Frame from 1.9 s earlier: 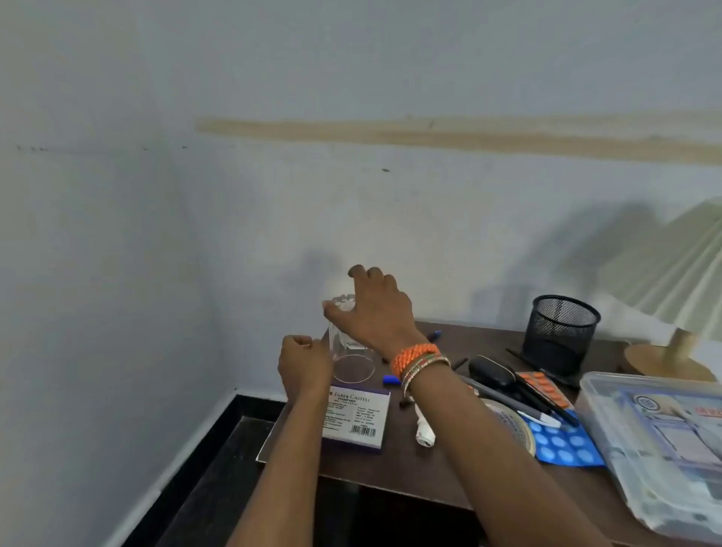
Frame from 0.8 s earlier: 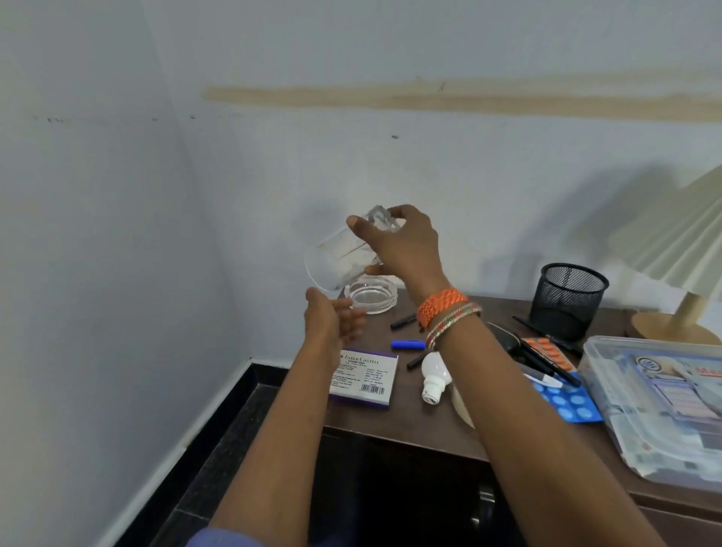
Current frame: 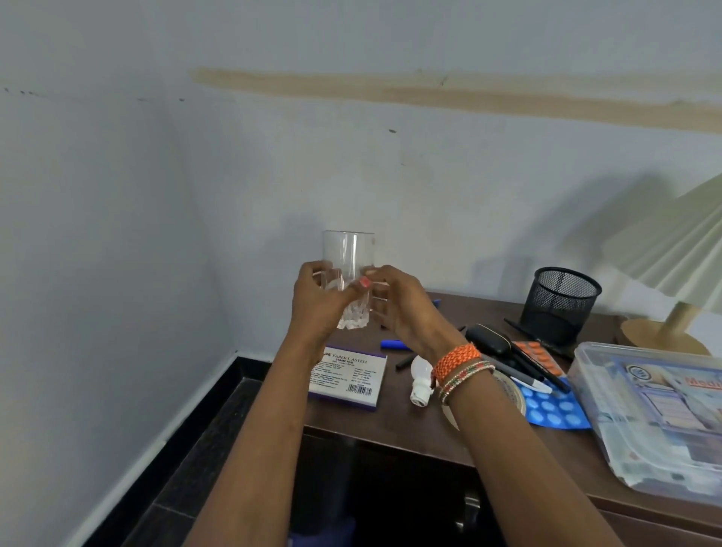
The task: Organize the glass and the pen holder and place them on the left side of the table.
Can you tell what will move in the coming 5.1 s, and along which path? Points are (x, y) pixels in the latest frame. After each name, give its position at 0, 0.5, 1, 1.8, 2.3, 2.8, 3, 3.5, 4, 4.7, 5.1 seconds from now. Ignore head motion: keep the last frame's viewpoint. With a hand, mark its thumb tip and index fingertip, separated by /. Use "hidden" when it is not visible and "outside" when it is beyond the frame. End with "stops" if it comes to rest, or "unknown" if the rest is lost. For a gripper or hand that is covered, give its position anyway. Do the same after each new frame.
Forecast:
clear drinking glass: (349, 276) (369, 259) (358, 254) (359, 264) stops
black mesh pen holder: (558, 306) (558, 306) (558, 306) (558, 306) (558, 306) (558, 306) (558, 306) (558, 306) (560, 307) (532, 289) (454, 253)
left hand: (367, 279)/(335, 262) (374, 295)/(354, 262) (345, 299)/(338, 279) (329, 299)/(330, 283) (331, 302)/(336, 283) (342, 293)/(356, 268) (364, 294)/(384, 272) (461, 312)/(479, 285) (441, 310)/(459, 295) (423, 307)/(423, 295) (477, 283)/(433, 244)
right hand: (364, 274)/(353, 277) (354, 250)/(399, 229) (339, 249)/(376, 218) (339, 262)/(375, 233) (337, 261)/(383, 226) (366, 205)/(390, 152) (403, 203)/(420, 153) (519, 286)/(536, 263) (517, 294)/(559, 273) (544, 289)/(539, 280) (465, 250)/(464, 243)

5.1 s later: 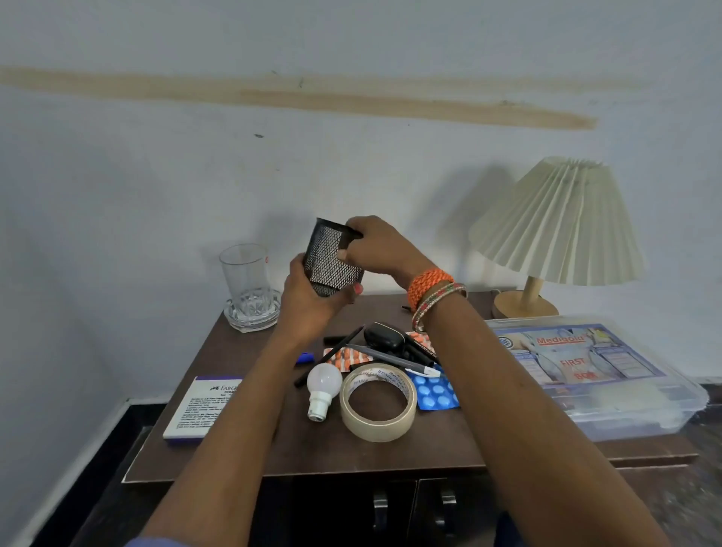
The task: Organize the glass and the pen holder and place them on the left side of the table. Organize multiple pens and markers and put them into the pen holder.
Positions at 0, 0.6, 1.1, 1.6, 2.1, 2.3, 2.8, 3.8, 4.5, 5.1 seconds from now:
black mesh pen holder: (334, 258) (330, 252) (309, 267) (311, 288) stops
black pen with blue tip: (312, 323) (317, 317) (312, 335) (290, 346) (290, 346) (290, 346) (284, 349) (265, 316) (256, 323) (265, 333)
black pen cap: (334, 341) (334, 341) (334, 341) (334, 341) (334, 341) (334, 341) (334, 341) (334, 341) (334, 341) (328, 321)
left hand: (360, 285)/(315, 251) (298, 318)/(295, 299) (278, 331)/(284, 328) (272, 330)/(280, 328) (274, 316)/(290, 312) (258, 308)/(280, 297) (251, 336)/(274, 312) (260, 330)/(268, 331) (261, 329)/(267, 334) (267, 340)/(271, 346)
right hand: (344, 254)/(342, 247) (309, 249)/(352, 219) (291, 270)/(328, 234) (289, 278)/(327, 245) (310, 273)/(308, 273) (317, 332)/(306, 327) (318, 333)/(315, 322) (324, 271)/(317, 269) (336, 328)/(339, 319) (333, 324)/(337, 322)

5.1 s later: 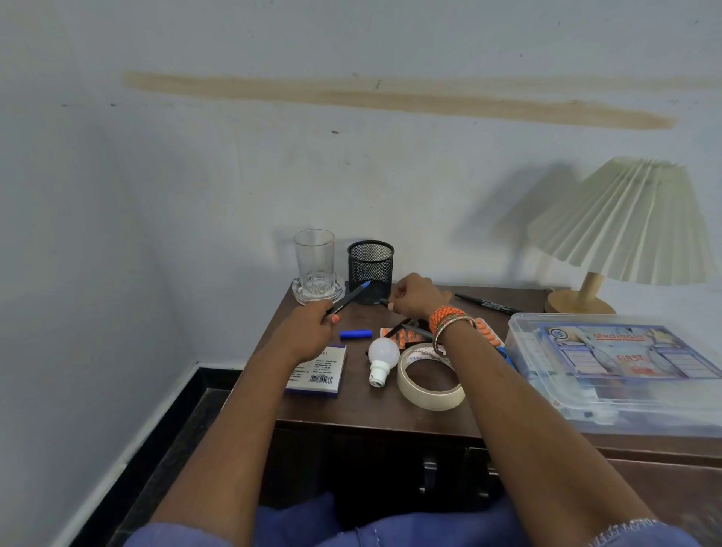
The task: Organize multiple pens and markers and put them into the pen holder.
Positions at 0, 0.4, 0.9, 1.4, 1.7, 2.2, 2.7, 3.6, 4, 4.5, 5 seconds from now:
black pen with blue tip: (347, 299) (352, 312) (353, 303) (353, 300) (354, 303) (358, 304) (362, 304) (382, 227) (378, 227) (393, 228) (388, 226)
black pen cap: (386, 302) (384, 310) (394, 285) (400, 288) (385, 322) stops
black pen cap with clip: hidden hidden hidden hidden hidden hidden (411, 338) (440, 184) (439, 191) (431, 185) (439, 187)
left hand: (334, 313)/(336, 319) (336, 321)/(335, 324) (334, 322)/(334, 314) (333, 315)/(336, 310) (333, 316)/(338, 308) (336, 316)/(343, 305) (337, 315)/(344, 310) (356, 240)/(361, 231) (350, 239)/(356, 228) (367, 242)/(368, 230) (362, 239)/(365, 228)
right hand: (390, 306)/(394, 304) (394, 306)/(394, 309) (400, 291)/(399, 295) (404, 310)/(407, 307) (426, 335)/(413, 331) (418, 337)/(412, 332) (419, 338)/(417, 334) (446, 194)/(442, 178) (451, 194)/(448, 181) (445, 187)/(447, 179) (455, 185)/(455, 174)

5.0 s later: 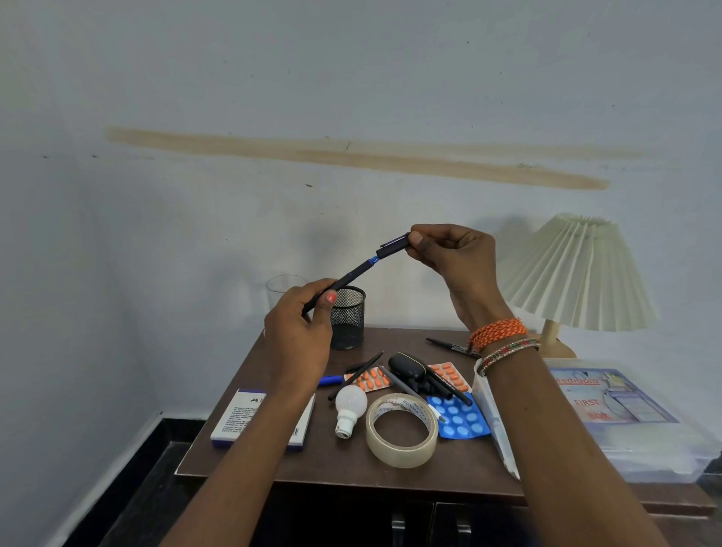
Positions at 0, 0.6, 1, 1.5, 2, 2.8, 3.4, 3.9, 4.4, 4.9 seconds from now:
black pen with blue tip: (342, 283) (351, 282) (343, 275) (353, 283) (368, 247) (351, 298) (352, 305) stops
black pen cap with clip: (393, 246) (376, 255) (357, 253) (367, 264) (390, 224) (358, 280) (359, 286) stops
black pen with blue tip: (451, 388) (451, 388) (451, 388) (451, 388) (451, 388) (451, 388) (451, 388) (451, 388) (436, 378) (388, 329)
left hand: (328, 289)/(331, 278) (341, 289)/(342, 280) (328, 288)/(330, 285) (338, 295)/(341, 289) (309, 312)/(322, 303) (314, 320)/(330, 290) (344, 321)/(361, 297) (378, 358)/(401, 344) (360, 368)/(381, 360) (375, 332)/(385, 331)
right hand: (413, 240)/(413, 230) (390, 243)/(394, 237) (389, 276)/(369, 242) (385, 268)/(378, 255) (391, 224)/(402, 221) (362, 290)/(364, 275) (431, 265)/(423, 259) (437, 344)/(438, 338) (445, 364)/(448, 357) (393, 341)/(399, 349)

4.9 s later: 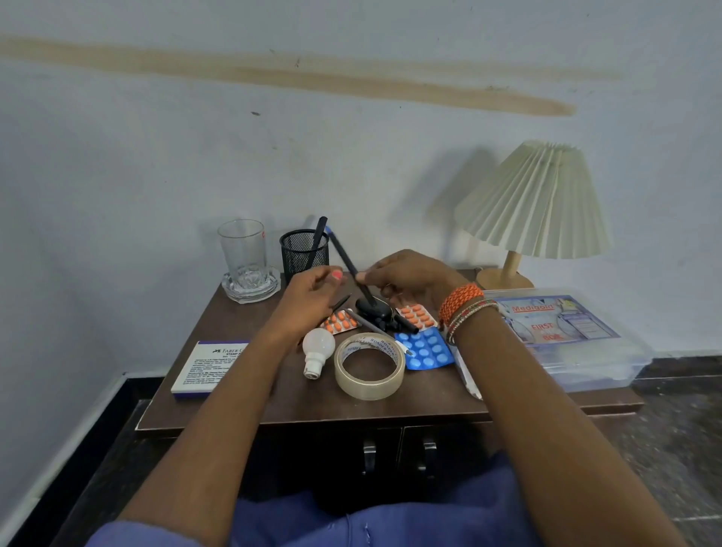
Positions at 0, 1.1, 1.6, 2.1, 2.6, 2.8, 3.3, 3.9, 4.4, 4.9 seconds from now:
black pen with blue tip: (350, 265) (342, 269) (351, 270) (352, 263) (358, 264) (357, 277) (339, 263) (298, 231) (298, 248) (300, 239)
black pen cap with clip: (406, 324) (399, 319) (380, 237) (367, 239) (367, 249) (364, 265) (354, 246) (301, 203) (294, 221) (297, 220)
left hand: (339, 273)/(349, 272) (337, 278)/(344, 259) (347, 281)/(352, 266) (346, 279)/(350, 265) (354, 269)/(358, 272) (353, 283)/(358, 285) (332, 276)/(336, 274) (279, 266)/(288, 261) (279, 267)/(287, 263) (307, 269)/(313, 270)
right hand: (358, 281)/(365, 289) (399, 313)/(399, 301) (382, 240)/(385, 224) (368, 241)/(369, 226) (392, 260)/(369, 241) (391, 272)/(366, 259) (345, 243)/(360, 239) (306, 202)/(302, 199) (296, 222)/(298, 216) (353, 191)/(344, 186)

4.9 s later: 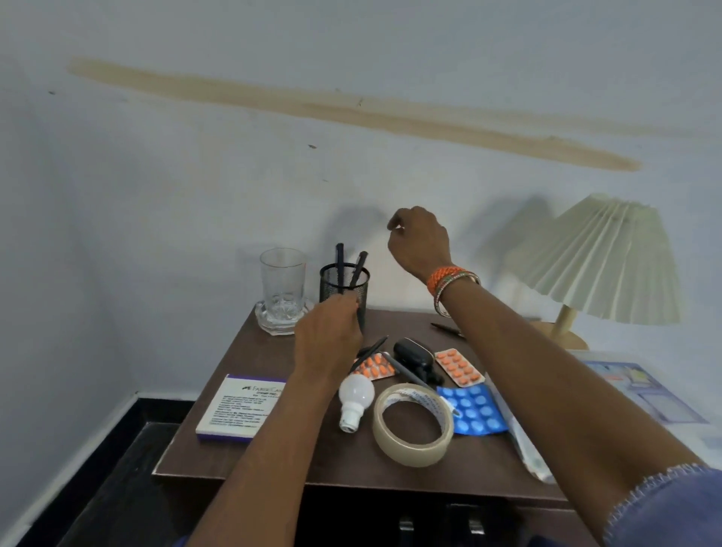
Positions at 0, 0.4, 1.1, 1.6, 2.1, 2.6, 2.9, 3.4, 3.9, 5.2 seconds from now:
black marker with white lettering: (448, 329) (448, 329) (460, 333) (408, 286) (392, 304) (314, 289) (298, 325) (273, 307) (319, 305) (355, 325)
blue marker cap: (334, 376) (334, 376) (334, 376) (334, 376) (334, 376) (334, 376) (319, 375) (315, 340) (380, 266) (392, 305)
left hand: (350, 308)/(355, 309) (394, 320)/(403, 311) (365, 330)/(381, 325) (368, 314)/(368, 298) (327, 322)/(335, 305) (291, 299)/(294, 318) (273, 334)/(280, 335) (252, 321)/(263, 316) (292, 323)/(297, 306) (323, 333)/(338, 329)
right hand: (402, 230)/(392, 223) (454, 315)/(454, 306) (439, 326)/(436, 312) (405, 267)/(405, 267) (403, 280)/(402, 284) (366, 307)/(364, 310) (323, 360)/(327, 344) (323, 331)/(324, 319) (371, 262)/(382, 253) (383, 275)/(392, 287)

